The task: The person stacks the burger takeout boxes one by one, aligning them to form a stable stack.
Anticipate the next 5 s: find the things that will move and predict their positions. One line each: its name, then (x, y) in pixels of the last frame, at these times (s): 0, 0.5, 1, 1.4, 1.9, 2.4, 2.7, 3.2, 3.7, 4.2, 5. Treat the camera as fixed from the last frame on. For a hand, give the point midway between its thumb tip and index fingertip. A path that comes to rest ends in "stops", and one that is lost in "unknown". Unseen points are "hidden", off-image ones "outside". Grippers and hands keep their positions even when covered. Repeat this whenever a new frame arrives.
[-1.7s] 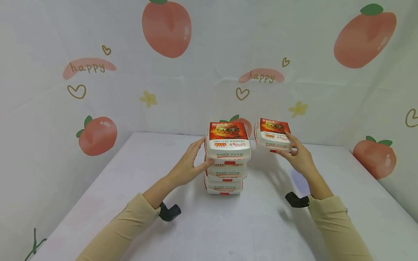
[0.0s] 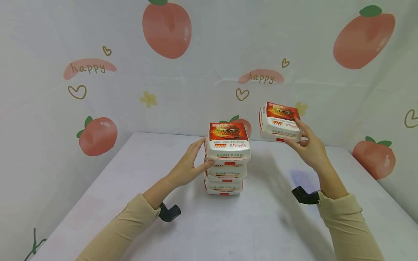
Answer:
white and red burger takeout box: (280, 122) (281, 118) (281, 116) (280, 114) (278, 112) (275, 111) (273, 111) (268, 111) (260, 113) (250, 116) (236, 120)
right hand: (291, 128) (292, 124) (292, 121) (292, 120) (291, 119) (288, 118) (285, 118) (280, 119) (273, 121) (262, 124) (249, 127)

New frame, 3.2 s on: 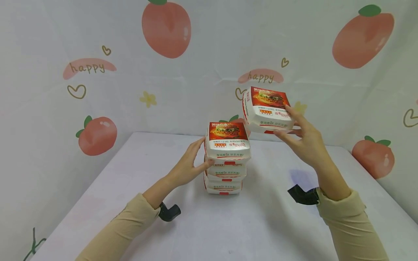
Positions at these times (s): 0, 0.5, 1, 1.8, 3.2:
white and red burger takeout box: (268, 110) (260, 112) (249, 116) (236, 119) (230, 122)
right hand: (280, 119) (273, 120) (262, 123) (248, 126) (241, 128)

